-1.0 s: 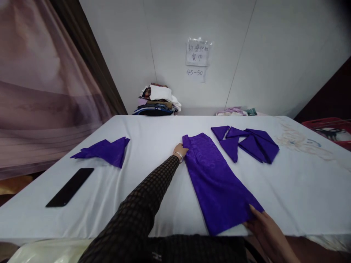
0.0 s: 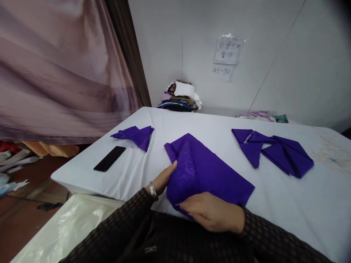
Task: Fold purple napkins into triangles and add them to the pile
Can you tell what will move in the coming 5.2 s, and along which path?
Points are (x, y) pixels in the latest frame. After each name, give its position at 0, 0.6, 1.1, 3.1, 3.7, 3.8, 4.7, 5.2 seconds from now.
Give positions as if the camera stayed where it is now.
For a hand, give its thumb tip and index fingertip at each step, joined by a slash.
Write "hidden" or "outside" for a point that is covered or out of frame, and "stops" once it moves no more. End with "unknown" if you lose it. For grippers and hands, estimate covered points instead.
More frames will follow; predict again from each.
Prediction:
purple cloth napkin: (206, 174) (188, 185) (187, 185) (199, 139) (199, 162) (198, 163) (197, 164) (196, 165)
left hand: (179, 162)/(186, 166) (146, 194)/(147, 193) (139, 173)/(131, 163) (160, 104)/(160, 105) (156, 169)/(154, 173) (154, 173)/(153, 177) (167, 146)/(165, 144) (163, 146)/(162, 146)
right hand: (192, 215)/(175, 214) (217, 161)/(214, 154) (215, 156)/(213, 150) (259, 141)/(255, 141) (253, 190)/(246, 192) (253, 192)/(245, 192) (234, 155)/(236, 155) (234, 154)/(232, 154)

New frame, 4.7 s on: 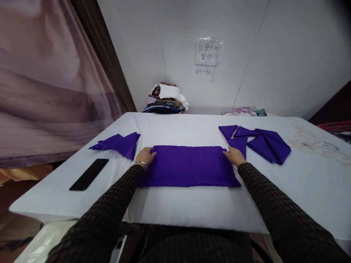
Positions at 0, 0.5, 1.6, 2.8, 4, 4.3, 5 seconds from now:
purple cloth napkin: (189, 166) (187, 167) (185, 167) (182, 166) (186, 167) (192, 166) (190, 166)
left hand: (156, 152)/(154, 150) (152, 153)/(150, 153) (149, 148)/(149, 152) (173, 152)/(175, 146) (172, 153)/(172, 150) (174, 154)/(174, 149) (175, 156)/(172, 149)
right hand: (224, 152)/(226, 151) (223, 151)/(222, 151) (222, 152)/(219, 146) (203, 167)/(195, 159) (221, 146)/(219, 144) (226, 148)/(224, 143) (201, 159)/(199, 150)

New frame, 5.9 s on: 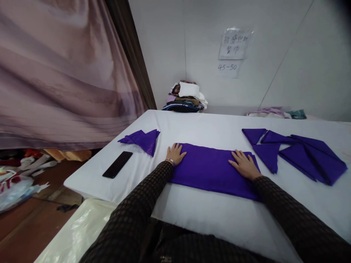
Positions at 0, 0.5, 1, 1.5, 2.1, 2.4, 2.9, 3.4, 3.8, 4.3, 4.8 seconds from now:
left hand: (186, 152)/(182, 146) (188, 152)/(184, 145) (192, 156)/(189, 148) (187, 156)/(185, 149) (172, 158)/(170, 158) (170, 158)/(170, 154) (168, 158)/(169, 154) (169, 158)/(170, 153) (197, 175)/(196, 164) (203, 181)/(201, 168) (242, 204)/(236, 181)
right hand: (230, 161)/(231, 153) (230, 160)/(232, 152) (219, 168)/(221, 157) (256, 162)/(255, 160) (256, 161)/(256, 160) (254, 161)/(255, 161) (253, 154)/(252, 156) (253, 155)/(253, 155) (205, 189)/(205, 172) (244, 199)/(245, 182) (250, 202)/(251, 185)

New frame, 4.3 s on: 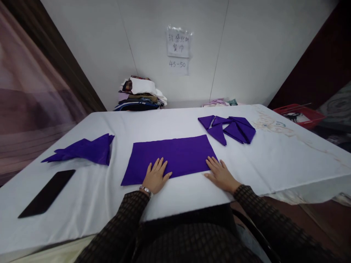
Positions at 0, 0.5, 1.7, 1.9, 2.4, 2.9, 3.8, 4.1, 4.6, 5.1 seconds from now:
left hand: (170, 172)/(167, 162) (202, 177)/(197, 162) (139, 182)/(133, 174) (141, 174)/(134, 166) (150, 157)/(143, 151) (149, 157)/(143, 150) (150, 147)/(144, 142) (136, 148)/(129, 145) (150, 165)/(145, 156) (148, 164)/(144, 154)
right hand: (204, 174)/(204, 160) (209, 175)/(209, 162) (209, 174)/(209, 162) (208, 170)/(207, 160) (152, 160)/(156, 149) (189, 143)/(192, 137) unknown

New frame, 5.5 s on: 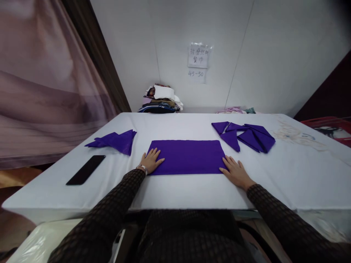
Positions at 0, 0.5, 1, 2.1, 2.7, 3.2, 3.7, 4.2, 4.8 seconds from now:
left hand: (162, 158)/(159, 150) (187, 171)/(183, 159) (152, 171)/(145, 162) (162, 162)/(157, 152) (164, 164)/(161, 155) (165, 163)/(163, 156) (195, 148)/(191, 141) (147, 148)/(141, 144) (162, 164)/(160, 154)
right hand: (221, 169)/(222, 159) (222, 169)/(222, 159) (209, 165)/(212, 155) (223, 172)/(223, 162) (171, 155)/(173, 147) (207, 146)/(209, 140) (207, 146)/(209, 140) (207, 146)/(209, 141) (177, 173)/(177, 159)

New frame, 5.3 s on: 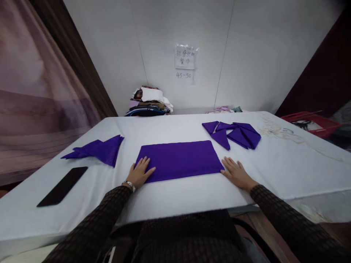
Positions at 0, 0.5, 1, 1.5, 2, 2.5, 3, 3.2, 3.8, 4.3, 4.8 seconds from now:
purple cloth napkin: (179, 160) (179, 160) (182, 163) (188, 177) (193, 173) (201, 168) (203, 167) (204, 167) (205, 166) (201, 165) (188, 158)
left hand: (152, 168)/(150, 159) (133, 184)/(144, 173) (138, 186)/(147, 182) (171, 204)/(180, 195) (162, 174)/(168, 179) (182, 164)/(178, 167) (184, 158)/(184, 160) (184, 159)/(184, 158) (185, 161)/(185, 155) (194, 178)/(198, 180) (194, 178)/(196, 172)
right hand: (222, 171)/(221, 161) (208, 179)/(205, 166) (188, 193)/(182, 175) (180, 208)/(176, 215) (194, 193)/(193, 198) (215, 164)/(214, 163) (221, 161)/(219, 158) (221, 162)/(219, 157) (228, 163)/(229, 153) (227, 159)/(227, 152) (219, 168)/(214, 162)

